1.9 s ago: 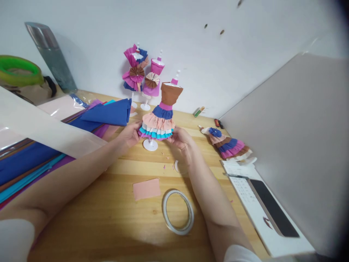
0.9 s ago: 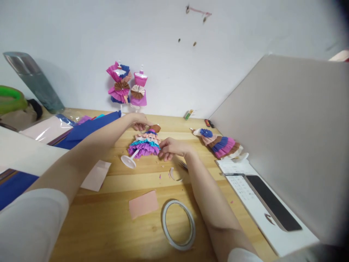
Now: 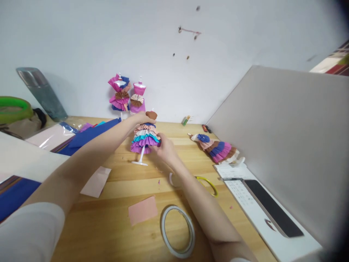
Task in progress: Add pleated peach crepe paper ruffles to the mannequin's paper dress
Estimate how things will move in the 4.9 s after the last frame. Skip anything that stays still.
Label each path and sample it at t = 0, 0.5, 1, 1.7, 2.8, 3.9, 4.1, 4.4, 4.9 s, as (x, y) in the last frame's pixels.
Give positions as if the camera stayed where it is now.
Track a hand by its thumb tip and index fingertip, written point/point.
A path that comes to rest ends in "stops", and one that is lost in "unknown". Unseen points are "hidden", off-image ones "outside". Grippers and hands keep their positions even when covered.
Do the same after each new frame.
mannequin with brown bodice and ruffled skirt: (145, 136) (139, 120) (141, 132) (140, 134) (158, 150) (155, 145) (153, 146) (151, 147) (148, 153)
left hand: (155, 125)/(150, 119) (146, 99)/(139, 93) (145, 111)/(138, 102) (150, 120)/(143, 106) (157, 149)/(153, 147) (142, 106)/(147, 121) (142, 105)/(147, 122) (143, 109)/(144, 122) (143, 110)/(142, 136)
right hand: (153, 146)/(153, 137) (151, 139)/(160, 122) (158, 145)/(152, 133) (145, 155)/(145, 151) (162, 138)/(161, 133) (155, 139)/(156, 132) (151, 145)/(155, 136) (150, 144)/(154, 138) (148, 153)/(147, 142)

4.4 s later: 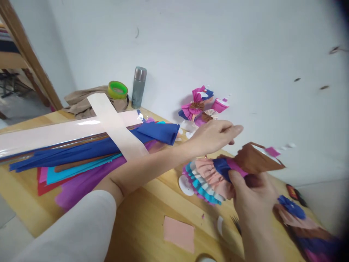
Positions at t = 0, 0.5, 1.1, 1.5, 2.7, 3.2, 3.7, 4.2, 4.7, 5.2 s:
mannequin with brown bodice and ruffled skirt: (225, 171) (221, 174) (225, 166) (230, 164) (221, 160) (223, 166) stops
small peach crepe paper piece: (179, 234) (179, 234) (179, 234) (179, 234) (179, 234) (179, 234) (179, 234) (179, 234) (176, 222) (174, 211)
long cream crepe paper strip: (117, 127) (117, 127) (117, 127) (117, 127) (117, 127) (117, 127) (117, 127) (117, 127) (116, 131) (103, 106)
left hand: (244, 125)/(233, 140) (292, 132)/(257, 160) (274, 139)/(244, 159) unknown
right hand: (227, 167)/(234, 163) (230, 177)/(223, 162) (229, 171)/(222, 161) (241, 165)/(231, 158) (233, 165)/(231, 159) (229, 170)/(225, 159) (267, 172)/(237, 174) (226, 241)/(231, 255) (180, 231)/(169, 232) (176, 204)/(169, 213)

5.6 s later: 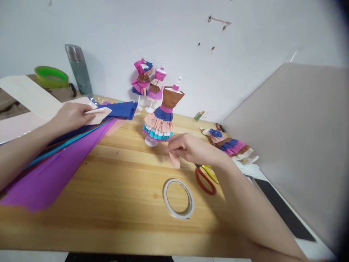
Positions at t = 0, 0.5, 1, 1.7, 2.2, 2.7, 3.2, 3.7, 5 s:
small peach crepe paper piece: (174, 159) (174, 162) (172, 150) (165, 148) (166, 149) (177, 145) (175, 149) (183, 145) (173, 146)
long cream crepe paper strip: (46, 102) (52, 107) (53, 108) (56, 109) (74, 121) stops
left hand: (95, 115)/(91, 118) (98, 125)/(96, 127) (97, 127)/(97, 127) (106, 134)/(109, 130) (128, 150)/(126, 154) (166, 159)/(165, 159) (173, 153)/(172, 159) (174, 161)/(172, 163) (178, 147)/(174, 152)
right hand: (174, 151)/(174, 162) (177, 162)/(177, 166) (177, 158)/(171, 152) (167, 152)/(166, 151) (165, 150)/(170, 157) (175, 143)/(181, 151) (174, 145)/(178, 157) (181, 146)/(181, 148) (173, 148)/(173, 153)

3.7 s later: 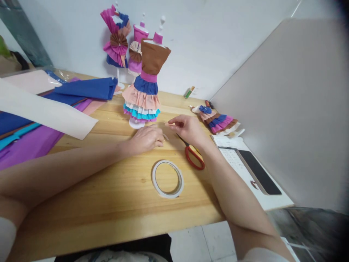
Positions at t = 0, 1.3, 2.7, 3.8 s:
small peach crepe paper piece: (170, 124) (158, 126) hidden hidden
left hand: (162, 142)/(159, 145) (163, 126)/(159, 133) (168, 144)/(169, 152) (170, 140)/(169, 159)
right hand: (168, 126)/(168, 128) (159, 128)/(160, 134) (165, 130)/(165, 133) (169, 124)/(174, 132)

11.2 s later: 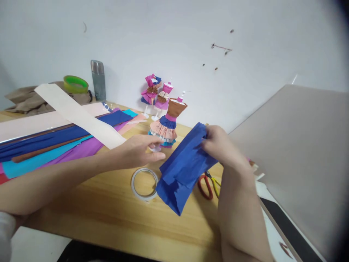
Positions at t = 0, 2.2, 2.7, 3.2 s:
dark blue crepe paper piece: (184, 167) (121, 116) (127, 120) (141, 108)
right hand: (195, 140)/(193, 141) (193, 149)/(198, 156) (192, 150)/(199, 153) (209, 132)/(210, 134)

